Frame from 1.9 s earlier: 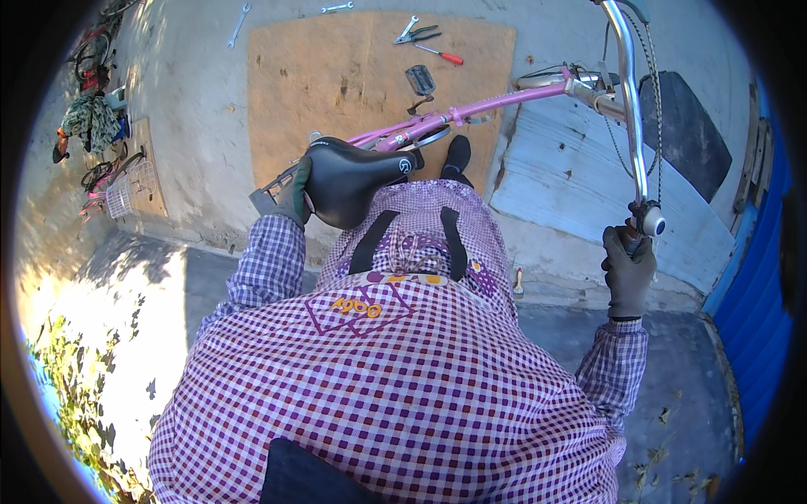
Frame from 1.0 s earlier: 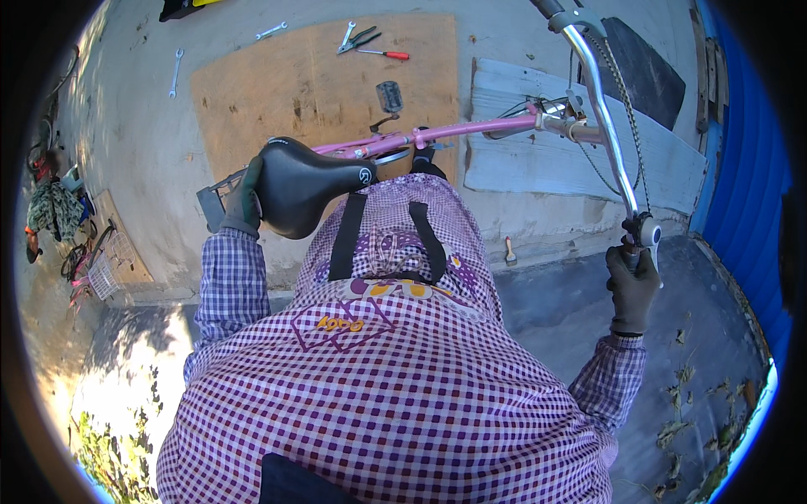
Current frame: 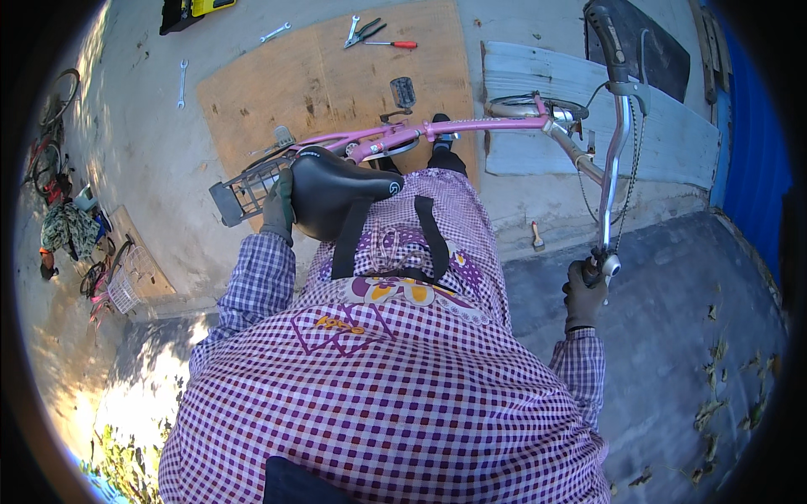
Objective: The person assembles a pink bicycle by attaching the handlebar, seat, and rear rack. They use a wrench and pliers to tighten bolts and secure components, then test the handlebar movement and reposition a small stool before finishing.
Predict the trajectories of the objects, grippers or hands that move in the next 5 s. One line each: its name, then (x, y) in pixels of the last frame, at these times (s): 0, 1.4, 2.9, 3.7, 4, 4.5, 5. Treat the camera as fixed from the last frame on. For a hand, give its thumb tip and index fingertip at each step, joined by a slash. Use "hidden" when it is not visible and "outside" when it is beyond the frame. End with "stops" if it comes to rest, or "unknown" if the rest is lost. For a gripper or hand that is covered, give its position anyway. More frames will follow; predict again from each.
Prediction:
pink folding bicycle: (403, 135) (387, 132) (390, 139) (359, 157) (350, 168) (343, 185) (354, 181)
left hand: (285, 169)/(292, 171) (244, 178)/(261, 180) (248, 158)/(259, 166) (247, 174)/(260, 182) (244, 185)/(254, 191) (236, 194)/(241, 200) (242, 191)/(254, 195)
right hand: (574, 262)/(582, 263) (544, 268)/(552, 269) (529, 242)/(539, 240) (541, 265)/(554, 259) (509, 284)/(520, 281) (490, 294)/(507, 284) (486, 304)/(497, 300)

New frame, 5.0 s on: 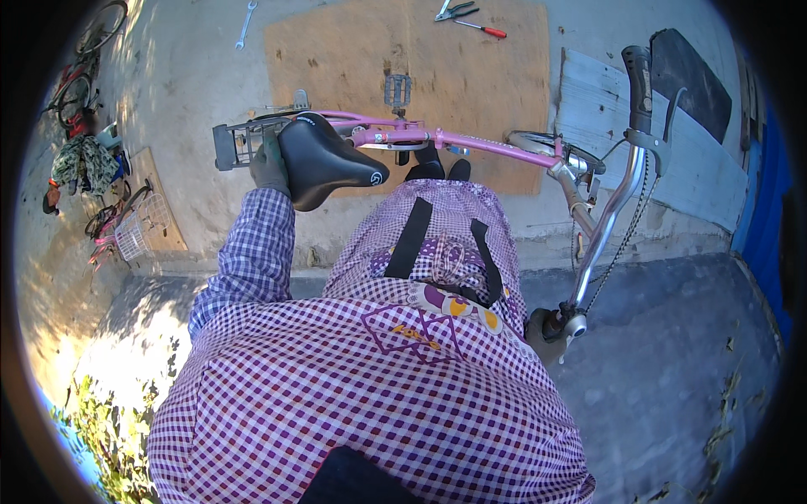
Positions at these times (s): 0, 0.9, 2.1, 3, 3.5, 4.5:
pink folding bicycle: (410, 135) (413, 130) (408, 128) (422, 131) (420, 133) (450, 149)
left hand: (267, 131)/(280, 140) (255, 122)/(270, 126) (260, 136)/(275, 142) (300, 96)/(314, 106) (307, 95)/(323, 105) (365, 105)/(371, 115)
right hand: (540, 311)/(552, 308) (534, 306)/(544, 306) (523, 309)/(533, 310) (570, 291)/(585, 290) (566, 294)/(593, 297) (421, 150)/(445, 155)

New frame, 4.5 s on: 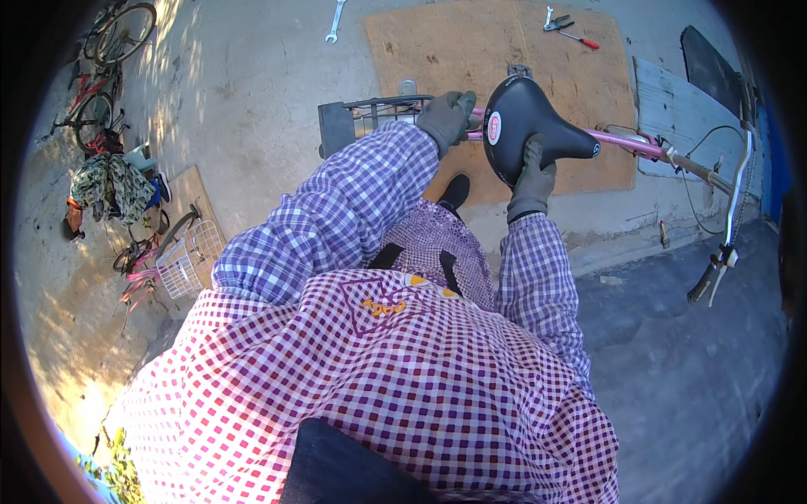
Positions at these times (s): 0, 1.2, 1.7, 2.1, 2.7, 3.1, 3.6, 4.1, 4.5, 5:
pink folding bicycle: (555, 136) (512, 111) (535, 119) (492, 121) (479, 100) (480, 95) (463, 122) (451, 136) (457, 139) (462, 134)
left hand: (472, 94)/(470, 107) (311, 98)/(305, 100) (419, 54)/(425, 53) (487, 67)/(498, 57) (557, 130)/(593, 108) (562, 121)/(603, 100) (529, 164)/(587, 138) (524, 196)/(583, 166) (526, 201)/(581, 169) (526, 183)/(582, 155)
right hand: (532, 137)/(542, 145) (555, 179)/(539, 188) (549, 160)/(542, 184) (548, 158)/(544, 184) (558, 157)/(555, 176) (515, 179)/(509, 183) (352, 172)/(341, 184) (360, 168)/(338, 198) (359, 169)/(331, 198) (358, 163)/(339, 178)

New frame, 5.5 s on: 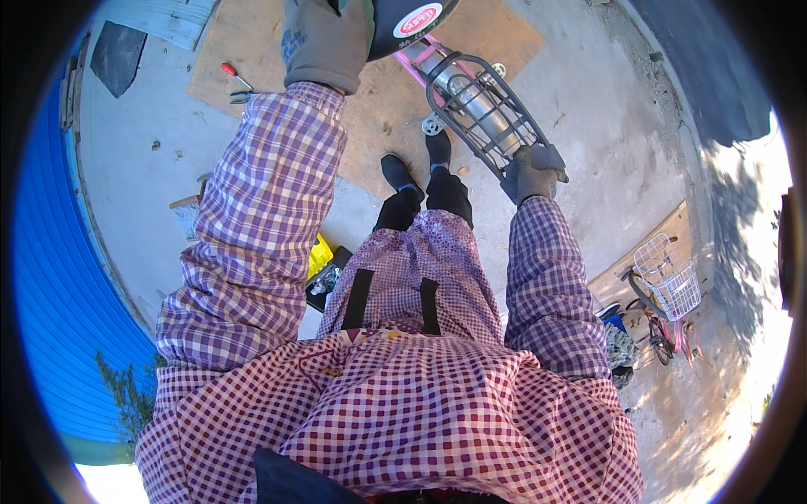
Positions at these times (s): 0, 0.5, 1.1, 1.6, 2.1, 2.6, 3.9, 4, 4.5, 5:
pink folding bicycle: (414, 53) (411, 52) (428, 48) (418, 40) (386, 34) (393, 37) (395, 21) (395, 21) (395, 21) (391, 13)
left hand: outside (337, 4)/outside (345, 22)/(287, 10) (334, 20)/(283, 8) (517, 287)/(559, 247) (514, 315)/(524, 294) (348, 281)/(341, 271) (343, 283)/(336, 274) (338, 295)/(332, 290) (350, 321)/(345, 318)
right hand: (521, 151)/(546, 167) (507, 158)/(557, 184) (512, 159)/(562, 190) (510, 157)/(538, 172) (497, 168)/(538, 169) (518, 168)/(526, 168) (519, 250)/(529, 253) (521, 247)/(531, 253) (546, 193)/(562, 186) (508, 162)/(525, 152)

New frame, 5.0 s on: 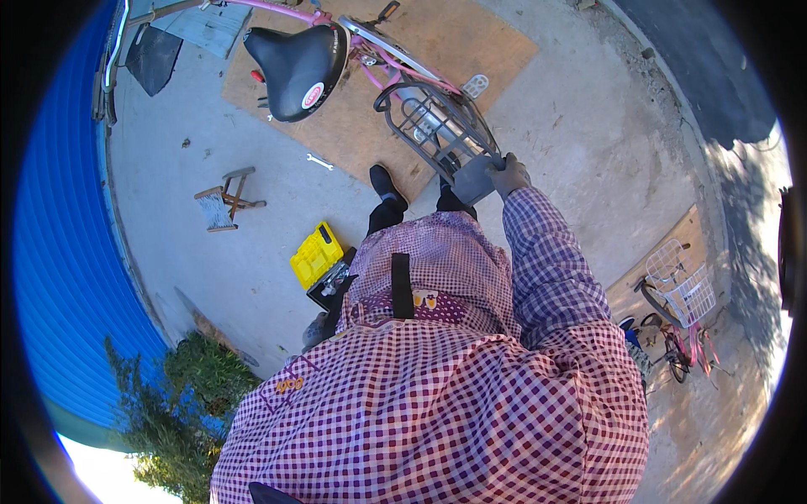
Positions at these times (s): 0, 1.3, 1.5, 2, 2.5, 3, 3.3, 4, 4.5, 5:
pink folding bicycle: (351, 44) (329, 26) (323, 26) (340, 43) (397, 72) (376, 97) (370, 102) (347, 96) (336, 104) (337, 105)
left hand: (336, 319)/(333, 316) (283, 69)/(263, 49) (288, 64)/(266, 44) (210, 78)/(185, 71) (208, 105)/(201, 110) (200, 141)/(197, 144) (228, 152)/(224, 157) (203, 153)/(200, 154) (194, 169)/(183, 164) (192, 163)/(181, 160)
right hand: (486, 171)/(506, 161) (505, 155)/(508, 165) (507, 153)/(509, 164) (522, 119)/(518, 124) (507, 99)/(510, 110) (526, 109)/(518, 116) (524, 112)/(519, 119) (480, 102)/(478, 108) (484, 128)/(484, 128) (475, 123)/(479, 121)

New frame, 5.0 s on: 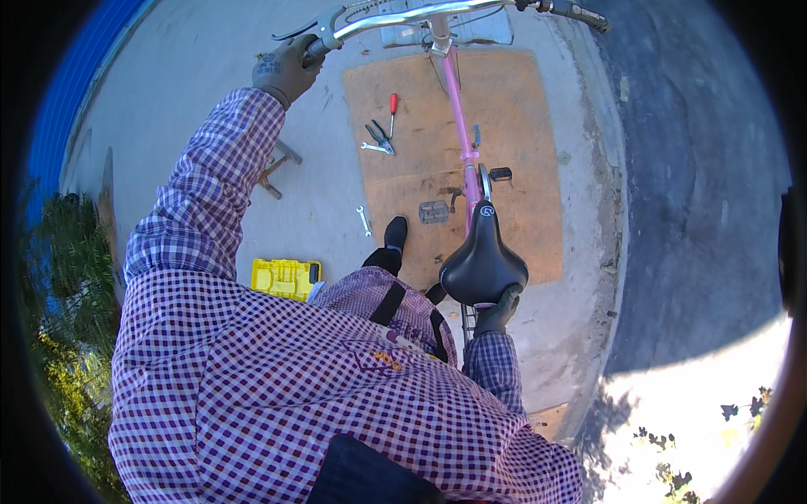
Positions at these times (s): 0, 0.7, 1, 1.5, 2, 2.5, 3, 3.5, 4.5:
pink folding bicycle: (472, 184) (465, 166) (468, 171) (465, 177) (458, 181) (448, 176) (440, 102) (423, 82) (417, 77)
left hand: (322, 57)/(316, 39) (328, 296)/(320, 287) (315, 308)/(306, 304) (273, 294)/(269, 288) (247, 303)/(245, 301) (254, 265)/(249, 272) (300, 85)/(297, 66) (373, 73)/(366, 59) (370, 121)/(370, 91)
right hand: (521, 284)/(512, 278) (508, 218)/(498, 224) (510, 215)/(500, 226) (525, 230)/(531, 249) (491, 233)/(521, 232) (466, 136)/(488, 141) (436, 38)/(432, 46) (458, 58)/(452, 61) (443, 69)/(450, 73)

